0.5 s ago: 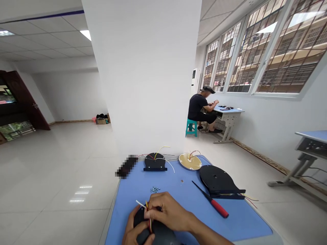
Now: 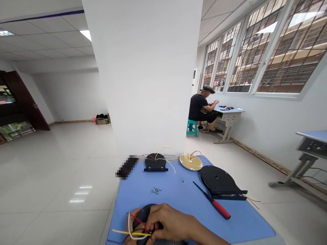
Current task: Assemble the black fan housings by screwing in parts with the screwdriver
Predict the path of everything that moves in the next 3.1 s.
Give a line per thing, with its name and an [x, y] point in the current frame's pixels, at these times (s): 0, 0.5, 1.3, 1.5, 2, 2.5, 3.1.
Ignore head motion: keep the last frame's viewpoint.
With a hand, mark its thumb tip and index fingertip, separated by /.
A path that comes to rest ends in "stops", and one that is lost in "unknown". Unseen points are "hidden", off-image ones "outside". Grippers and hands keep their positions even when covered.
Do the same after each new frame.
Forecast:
right hand: [154, 238]/[147, 235] [154, 238]/[153, 232] [150, 224]/[145, 226] [151, 226]/[146, 226] [149, 228]/[149, 227] [149, 225]/[147, 227] [150, 227]/[152, 232]

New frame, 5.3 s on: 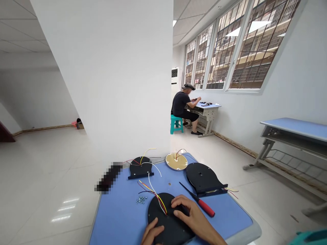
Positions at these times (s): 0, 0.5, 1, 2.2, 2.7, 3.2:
red-handled screwdriver: [199, 201] [199, 201] [196, 199] [194, 216] [183, 219] [168, 229]
right hand: [172, 210]/[172, 209] [181, 216]/[177, 216] [199, 210]/[196, 206] [206, 213]/[201, 201] [189, 221]/[183, 208] [168, 234]/[156, 227]

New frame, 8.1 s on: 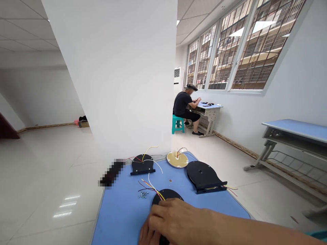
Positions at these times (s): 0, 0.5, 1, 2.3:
red-handled screwdriver: hidden hidden [178, 206] [204, 206]
right hand: [159, 238]/[156, 227] [160, 232]/[159, 227] [176, 210]/[168, 205] [206, 205]/[201, 208]

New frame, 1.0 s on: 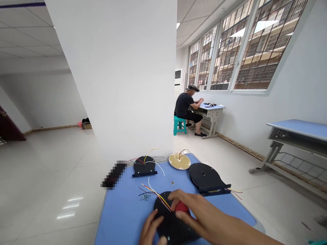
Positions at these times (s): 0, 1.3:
red-handled screwdriver: [180, 208] [207, 209]
right hand: [178, 212]/[170, 207] [208, 208]/[204, 211]

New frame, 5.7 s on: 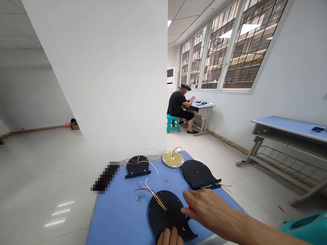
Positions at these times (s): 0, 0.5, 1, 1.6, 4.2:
red-handled screwdriver: [188, 212] [190, 213] [194, 201] [212, 204] [170, 194]
right hand: [186, 208]/[190, 210] [194, 218]/[190, 219] [191, 198]/[187, 194] [210, 199]/[207, 199] [169, 192]/[168, 193]

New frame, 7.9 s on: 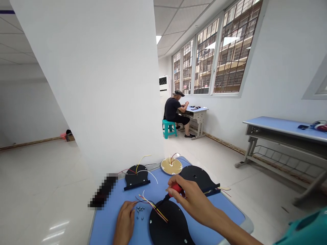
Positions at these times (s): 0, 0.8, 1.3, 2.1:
red-handled screwdriver: [171, 193] [177, 202] [175, 201] [160, 189]
left hand: [134, 208]/[139, 204] [157, 215]/[158, 217] [160, 208]/[163, 208] [156, 201]/[160, 200]
right hand: [170, 188]/[169, 190] [175, 200]/[173, 201] [170, 202]/[169, 200] [157, 184]/[156, 181]

